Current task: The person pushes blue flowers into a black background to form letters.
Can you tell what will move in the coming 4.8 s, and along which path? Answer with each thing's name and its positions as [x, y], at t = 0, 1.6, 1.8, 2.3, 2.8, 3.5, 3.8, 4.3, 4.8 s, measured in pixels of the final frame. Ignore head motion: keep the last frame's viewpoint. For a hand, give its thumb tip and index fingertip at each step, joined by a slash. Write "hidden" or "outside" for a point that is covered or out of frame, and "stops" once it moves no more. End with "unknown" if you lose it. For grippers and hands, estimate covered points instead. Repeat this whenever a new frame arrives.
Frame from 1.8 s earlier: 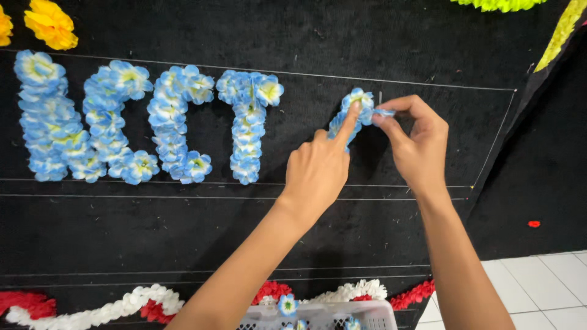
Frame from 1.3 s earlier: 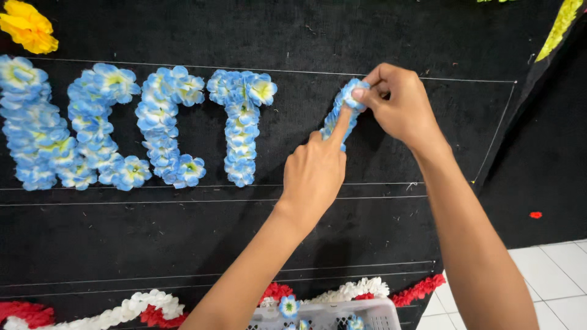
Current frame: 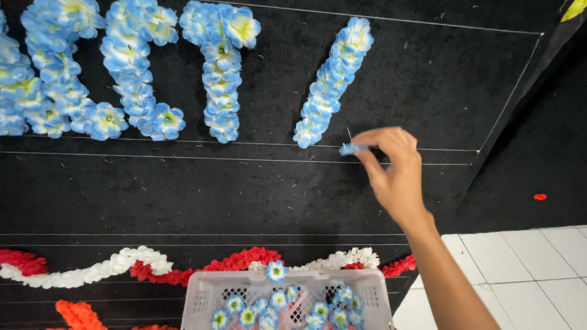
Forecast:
blue fabric flower: [349, 149] [344, 135] stops
blue fabric flower: hidden [332, 289] [324, 292] hidden hidden [342, 132] [345, 127] [343, 125] hidden
blue fabric flower: hidden hidden hidden hidden hidden [310, 198] [317, 205] [341, 186] [343, 127]
blue fabric flower: hidden hidden hidden hidden hidden [311, 228] [314, 235] [310, 223] [300, 218]
right hand: [356, 156]/[354, 155] [329, 273]/[320, 262] [332, 279]/[327, 277] unknown

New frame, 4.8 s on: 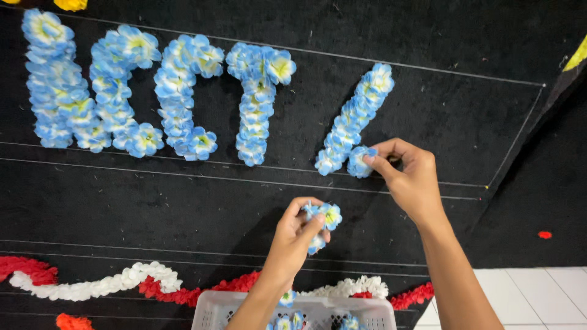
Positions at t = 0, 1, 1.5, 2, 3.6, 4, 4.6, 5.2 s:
blue fabric flower: [328, 216] [366, 154] [363, 142] hidden hidden hidden hidden hidden
blue fabric flower: [311, 212] [328, 189] [344, 187] [370, 139] hidden hidden hidden hidden
blue fabric flower: [316, 243] [324, 228] [324, 229] [328, 212] [367, 121] hidden hidden hidden
left hand: [323, 218]/[325, 212] [332, 204]/[337, 195] [340, 194]/[345, 202] [325, 210]/[331, 181] unknown
right hand: [368, 158]/[371, 163] [371, 166]/[371, 165] [358, 146]/[370, 155] [376, 146]/[377, 146] [374, 122]/[383, 144] [387, 260]/[384, 273] outside [286, 313]/[288, 286]

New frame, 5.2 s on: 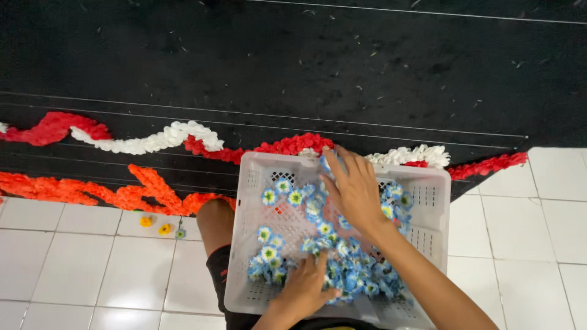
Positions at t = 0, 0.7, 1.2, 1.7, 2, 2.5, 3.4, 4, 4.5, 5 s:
blue fabric flower: [328, 162] [436, 104] outside outside outside outside hidden hidden hidden hidden
blue fabric flower: hidden hidden hidden hidden [383, 162] [464, 44] outside outside outside hidden
blue fabric flower: hidden hidden hidden [343, 199] [351, 158] [376, 70] [408, 95] [457, 79] outside outside
left hand: [342, 296]/[331, 261] [360, 258]/[354, 255] unknown
right hand: [323, 180]/[326, 155] [432, 114]/[444, 102] outside outside outside/[539, 4] [456, 68]/[456, 66] outside [471, 76]/[467, 82] outside outside

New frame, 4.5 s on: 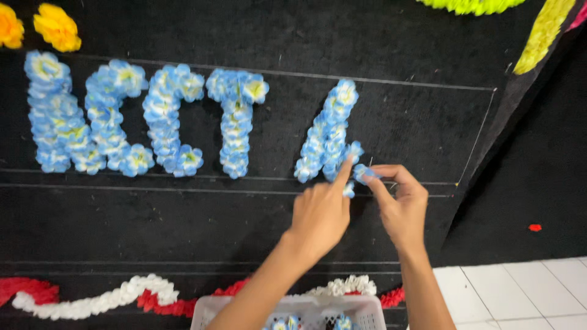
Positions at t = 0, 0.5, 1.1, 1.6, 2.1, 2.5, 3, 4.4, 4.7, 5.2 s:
blue fabric flower: [364, 174] [356, 146] hidden hidden hidden hidden hidden hidden hidden hidden
blue fabric flower: hidden [328, 211] [361, 149] [364, 139] [364, 143] [362, 142] [358, 137] hidden hidden hidden
blue fabric flower: hidden hidden hidden hidden hidden [319, 235] [329, 206] [363, 134] stops
left hand: [343, 201]/[348, 167] [334, 224]/[343, 231] [333, 241]/[341, 222] [317, 228]/[328, 212] [323, 233]/[319, 229] [330, 240]/[326, 234] [337, 210]/[329, 194] [336, 203]/[366, 225] [339, 203]/[370, 223] [334, 199]/[362, 224]
right hand: [366, 180]/[370, 178] [356, 149]/[368, 153] [368, 157]/[367, 157] [366, 141]/[367, 144] [366, 146]/[368, 148] [366, 145]/[368, 147] [360, 159]/[364, 156] [365, 135]/[372, 144] [360, 136]/[364, 136] [342, 231]/[341, 220]

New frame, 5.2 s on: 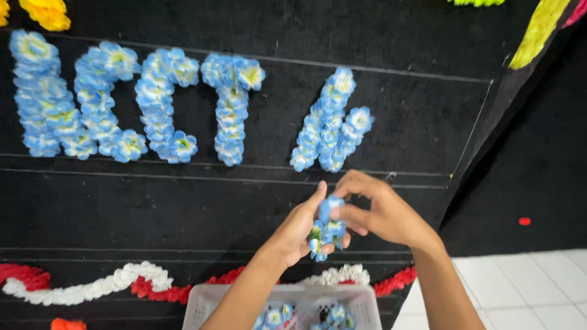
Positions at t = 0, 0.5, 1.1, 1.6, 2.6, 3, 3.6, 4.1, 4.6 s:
blue fabric flower: [331, 208] [365, 129] [359, 117] [362, 108] [362, 108] hidden hidden hidden hidden
blue fabric flower: hidden [320, 230] [342, 170] [328, 175] [386, 114] [366, 110] [368, 102] stops
blue fabric flower: hidden hidden hidden hidden hidden hidden [337, 194] [345, 196] [350, 183]
blue fabric flower: hidden hidden hidden hidden hidden hidden hidden [328, 216] [312, 213]
left hand: [328, 186]/[355, 212] [324, 216]/[327, 208] [338, 183]/[339, 182] [324, 188]/[325, 187] [347, 163]/[367, 115] [340, 162]/[358, 130] [346, 214]/[328, 174] [338, 211]/[338, 201] [318, 222]/[317, 201]
right hand: [335, 219]/[334, 208] [364, 134]/[369, 133] [359, 121]/[364, 117] [349, 148]/[353, 154] [384, 119]/[389, 113] [364, 115]/[366, 111] [345, 198]/[345, 205] [350, 192]/[346, 192] [357, 191]/[360, 189]

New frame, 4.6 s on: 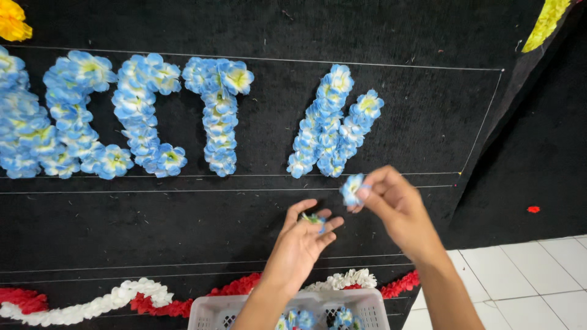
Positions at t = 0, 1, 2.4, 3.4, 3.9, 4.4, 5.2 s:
blue fabric flower: [353, 190] [383, 100] hidden hidden hidden hidden hidden
blue fabric flower: [314, 222] [331, 185] [376, 85] [376, 90] hidden hidden hidden
blue fabric flower: hidden hidden hidden [402, 122] [374, 88] hidden hidden
left hand: [321, 231]/[319, 207] [328, 194]/[323, 182] unknown
right hand: [361, 198]/[364, 196] [378, 106]/[379, 98] [375, 89]/[389, 91] [396, 130]/[403, 121] [375, 91]/[378, 85] unknown

